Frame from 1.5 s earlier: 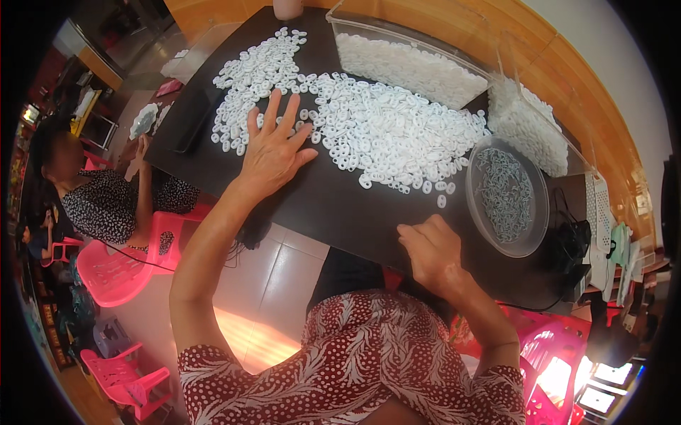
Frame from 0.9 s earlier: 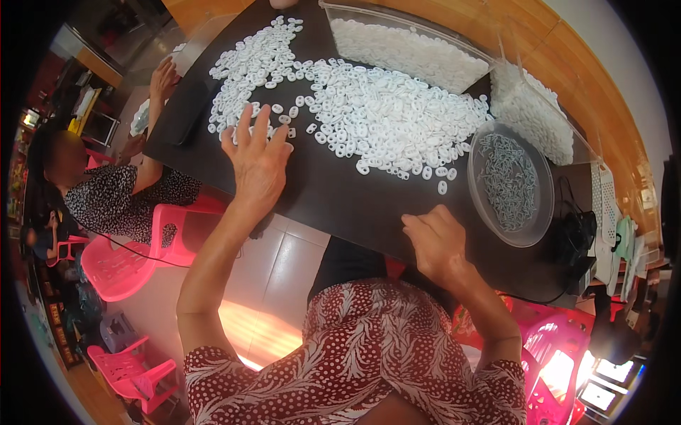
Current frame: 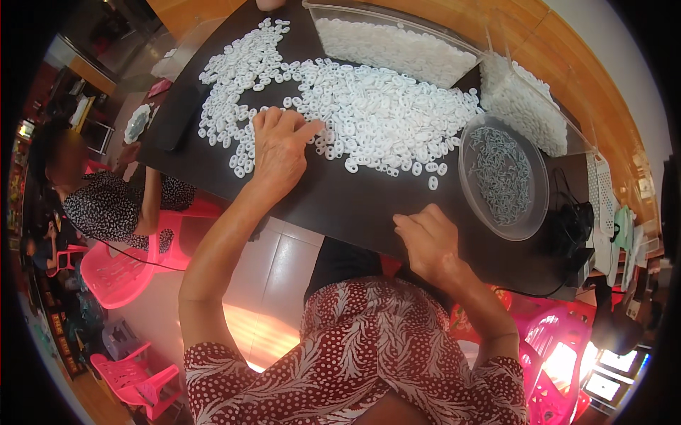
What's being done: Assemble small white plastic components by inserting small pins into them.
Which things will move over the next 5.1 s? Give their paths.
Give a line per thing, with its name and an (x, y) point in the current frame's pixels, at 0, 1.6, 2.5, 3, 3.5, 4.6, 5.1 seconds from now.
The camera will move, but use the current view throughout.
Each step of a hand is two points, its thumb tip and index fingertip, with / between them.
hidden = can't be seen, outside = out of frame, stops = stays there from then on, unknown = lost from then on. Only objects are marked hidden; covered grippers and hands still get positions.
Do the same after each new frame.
left hand: (299, 139)/(315, 132) (319, 152)/(320, 129) (287, 123)/(292, 103) (277, 124)/(296, 111) (284, 114)/(304, 101) (274, 107)/(288, 99) (269, 118)/(285, 110)

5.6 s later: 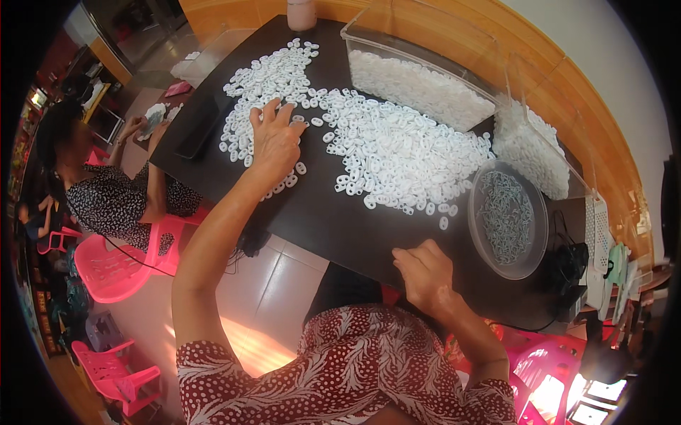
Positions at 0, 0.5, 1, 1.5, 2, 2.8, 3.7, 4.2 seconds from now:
left hand: (289, 135)/(302, 129) (317, 156)/(334, 154) (296, 139)/(309, 133) (301, 152)/(303, 135) (326, 169)/(317, 132) (307, 99)/(324, 79) (310, 97)/(333, 78) (330, 101)/(351, 83)

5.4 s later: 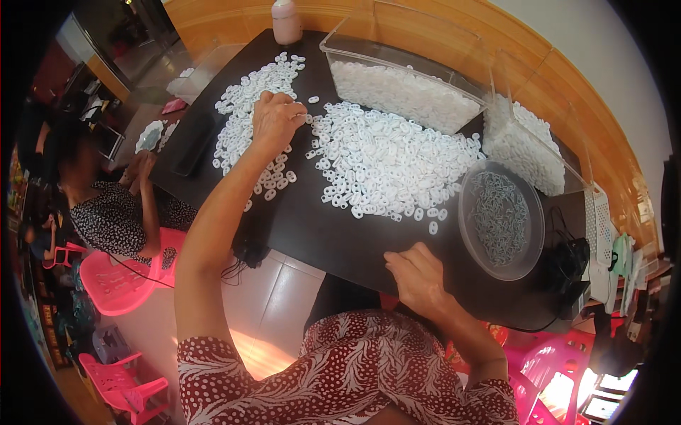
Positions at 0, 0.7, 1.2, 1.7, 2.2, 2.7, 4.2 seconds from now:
white oval plastic piece: hidden hidden hidden hidden hidden (326, 198) (394, 243)
left hand: (300, 120)/(303, 113) (261, 126)/(259, 100) (292, 208)/(294, 175) (292, 172)/(292, 153) (278, 181)/(284, 140) (323, 205)/(328, 192) (391, 245)/(393, 238)

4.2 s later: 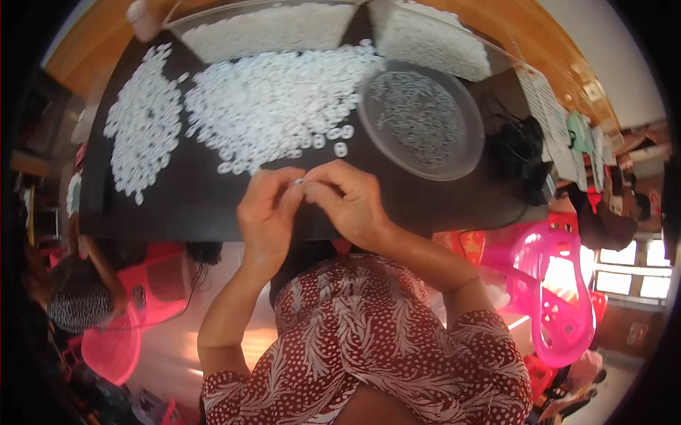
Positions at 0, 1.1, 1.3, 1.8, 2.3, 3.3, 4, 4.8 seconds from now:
white oval plastic piece: (299, 183) (314, 192) (314, 193) (312, 183) (314, 190) (307, 195) (307, 198) (293, 191)
small metal pins: hidden hidden hidden (373, 128) (325, 190) (316, 196) (314, 199) (301, 192)
left hand: (298, 186)/(297, 177) (314, 192)/(314, 189) (314, 191)/(313, 189) (312, 182)/(313, 182) (313, 190)/(315, 187) (308, 199)/(308, 194) (308, 200)/(305, 199) (294, 194)/(296, 192)
right hand: (308, 188)/(310, 183) (367, 121)/(368, 117) (367, 121)/(372, 120) (378, 128)/(384, 124) (335, 194)/(332, 185) (322, 196)/(324, 185) (316, 200)/(319, 189) (308, 195)/(308, 188)

